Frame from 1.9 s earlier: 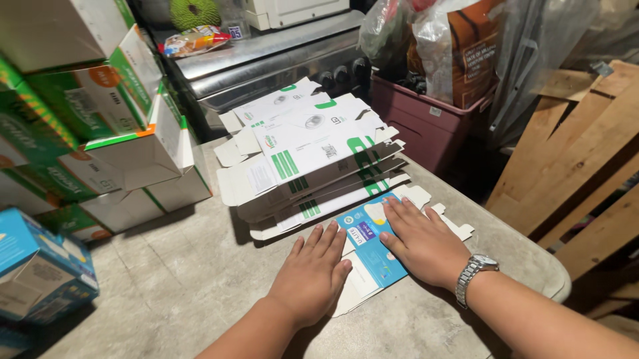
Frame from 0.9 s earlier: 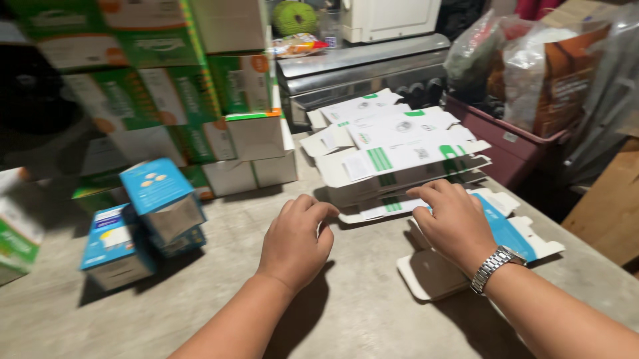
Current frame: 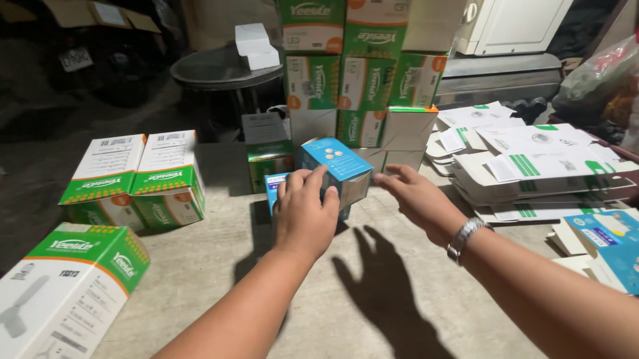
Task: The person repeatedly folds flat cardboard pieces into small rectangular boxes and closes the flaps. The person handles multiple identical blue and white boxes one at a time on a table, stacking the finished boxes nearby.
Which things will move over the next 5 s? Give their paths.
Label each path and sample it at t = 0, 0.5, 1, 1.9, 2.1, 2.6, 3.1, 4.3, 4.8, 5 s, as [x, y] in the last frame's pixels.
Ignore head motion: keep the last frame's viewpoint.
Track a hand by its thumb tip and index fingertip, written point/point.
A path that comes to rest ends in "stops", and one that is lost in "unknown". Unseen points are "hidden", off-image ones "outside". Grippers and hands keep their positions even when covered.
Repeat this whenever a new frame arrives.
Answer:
blue and white light bulb box: [337, 170] [343, 163] [349, 165] [405, 209] [401, 219] [398, 234] [394, 238] [407, 242] stops
left hand: [333, 189]/[324, 168] [337, 192]/[330, 171] [343, 180]/[335, 172] [429, 195]/[380, 162] [432, 208]/[393, 163] [429, 220]/[399, 171] [423, 225]/[402, 181] [420, 252]/[421, 172] [423, 240]/[402, 167] [425, 243]/[404, 170]
right hand: [379, 178]/[385, 172] [358, 164]/[354, 177] [373, 177]/[369, 185] [452, 215]/[450, 206] [460, 185]/[451, 179] [436, 191]/[429, 190] [436, 194]/[429, 198] [453, 161]/[449, 172] [426, 202]/[435, 193] [440, 187]/[435, 198]

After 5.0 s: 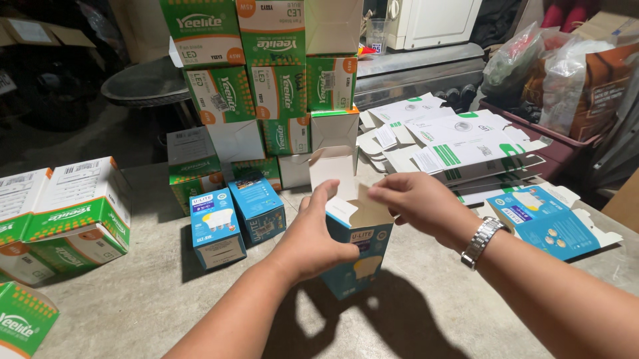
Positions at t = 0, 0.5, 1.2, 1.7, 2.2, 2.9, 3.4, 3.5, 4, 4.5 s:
blue and white light bulb box: [357, 244] [365, 245] [358, 218] [349, 199] [351, 204] [363, 207] [362, 208] [361, 208] [353, 205] [354, 207]
left hand: [358, 253]/[335, 179] [369, 241]/[335, 192] [335, 187]/[287, 199] [329, 186]/[342, 200] [346, 189]/[361, 205] [368, 193]/[330, 165] [355, 201]/[343, 178] [353, 202]/[341, 183] [352, 217]/[318, 167] [356, 213]/[320, 150]
right hand: [372, 192]/[372, 203] [394, 192]/[387, 203] [387, 205]/[375, 219] [385, 189]/[382, 191] [369, 206]/[380, 209] [367, 212]/[384, 192] [368, 207]/[366, 187] [371, 208]/[368, 189] [370, 205]/[361, 184] [360, 210]/[352, 183]

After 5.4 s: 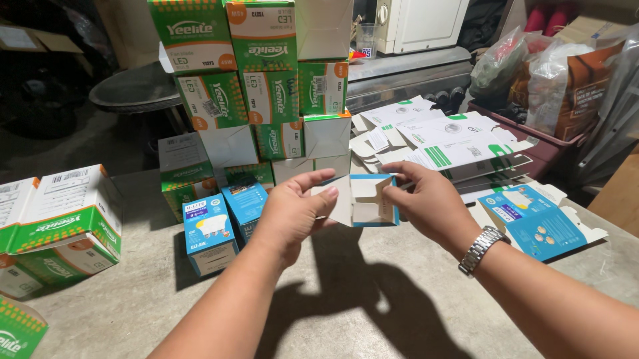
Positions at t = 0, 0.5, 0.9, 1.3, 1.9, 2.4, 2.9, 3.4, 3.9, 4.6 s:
blue and white light bulb box: [369, 200] [372, 208] [375, 211] [365, 215] [366, 214] [364, 208] [367, 211] [361, 206] [374, 219] [382, 237]
left hand: [340, 190]/[336, 175] [344, 194]/[343, 179] [350, 198]/[351, 182] [343, 208]/[351, 183] [361, 188]/[356, 198] [342, 185]/[342, 197] [339, 187]/[339, 202] [344, 183]/[340, 194] [360, 193]/[356, 203] [359, 263]/[363, 207]
right hand: [386, 191]/[382, 174] [380, 206]/[384, 175] [384, 207]/[385, 183] [376, 194]/[372, 197] [367, 218]/[383, 180] [389, 203]/[378, 188] [396, 187]/[391, 201] [383, 207]/[382, 210] [392, 234]/[382, 216] [416, 237]/[400, 226]

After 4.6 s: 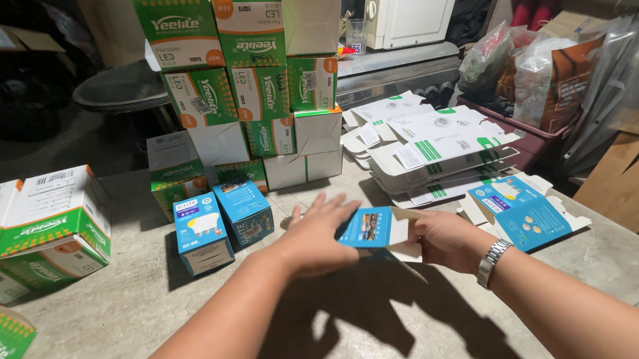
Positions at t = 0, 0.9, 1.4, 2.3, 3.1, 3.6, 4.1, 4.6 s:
blue and white light bulb box: [374, 231] [352, 257] [344, 259] [339, 271] [350, 272] [345, 271] [342, 268] [356, 274]
left hand: [352, 258]/[355, 202] [362, 303]/[352, 251] [340, 286]/[348, 251] [353, 301]/[311, 240] [353, 274]/[312, 231] [335, 265]/[307, 234] [329, 269]/[329, 243] [336, 280]/[320, 240]
right hand: [408, 230]/[392, 221] [402, 236]/[390, 223] [344, 273]/[343, 241] [356, 276]/[360, 243] [368, 273]/[372, 239] [360, 280]/[361, 246] [346, 284]/[347, 251] [393, 258]/[398, 229]

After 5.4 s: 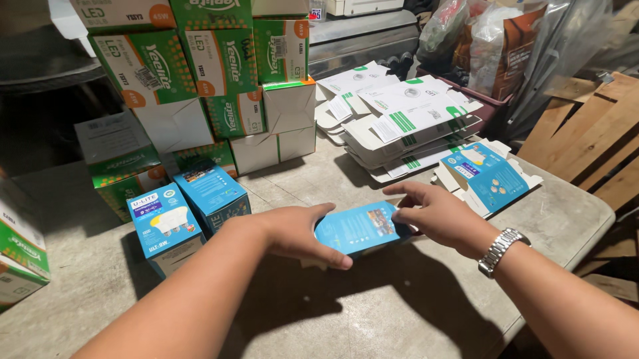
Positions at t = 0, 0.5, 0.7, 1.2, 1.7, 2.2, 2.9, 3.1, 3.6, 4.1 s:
blue and white light bulb box: [359, 231] [351, 237] [350, 238] [345, 242] [348, 248] [350, 245] [361, 249] [373, 249] [374, 255] [368, 249]
left hand: [341, 269]/[325, 207] [341, 246]/[324, 204] [337, 250]/[320, 205] [339, 243]/[336, 205] [341, 250]/[332, 218] [339, 245]/[335, 212] [330, 237]/[330, 209] [351, 248]/[350, 220] [343, 250]/[349, 219] [332, 234]/[337, 211]
right hand: [391, 214]/[384, 195] [377, 209]/[372, 193] [375, 213]/[369, 196] [362, 224]/[354, 195] [358, 246]/[355, 215] [356, 251]/[354, 219] [383, 247]/[388, 218] [361, 253]/[360, 219] [394, 249]/[399, 218] [384, 257]/[393, 208]

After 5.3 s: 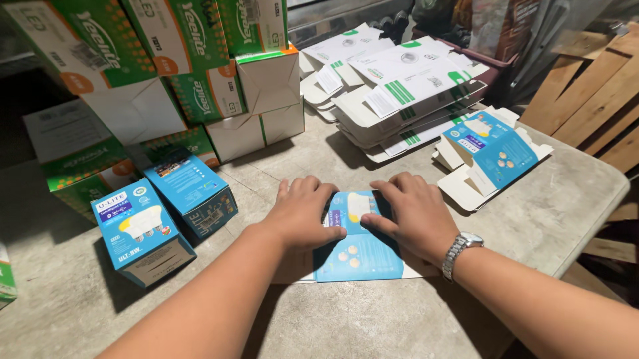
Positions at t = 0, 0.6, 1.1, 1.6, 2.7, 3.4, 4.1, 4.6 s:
blue and white light bulb box: [354, 236] [351, 236] [353, 237] [345, 232] [357, 226] [370, 228] [360, 210] [363, 215]
left hand: [343, 238]/[334, 191] [349, 230]/[349, 197] [327, 228]/[317, 199] [323, 224]/[318, 195] [306, 227]/[300, 197] [356, 285]/[345, 193] [364, 223]/[343, 171] [353, 228]/[341, 173]
right hand: [363, 222]/[374, 189] [355, 224]/[355, 195] [376, 227]/[387, 192] [362, 240]/[365, 206] [389, 231]/[392, 200] [402, 230]/[408, 203] [393, 200]/[405, 162] [387, 216]/[391, 172]

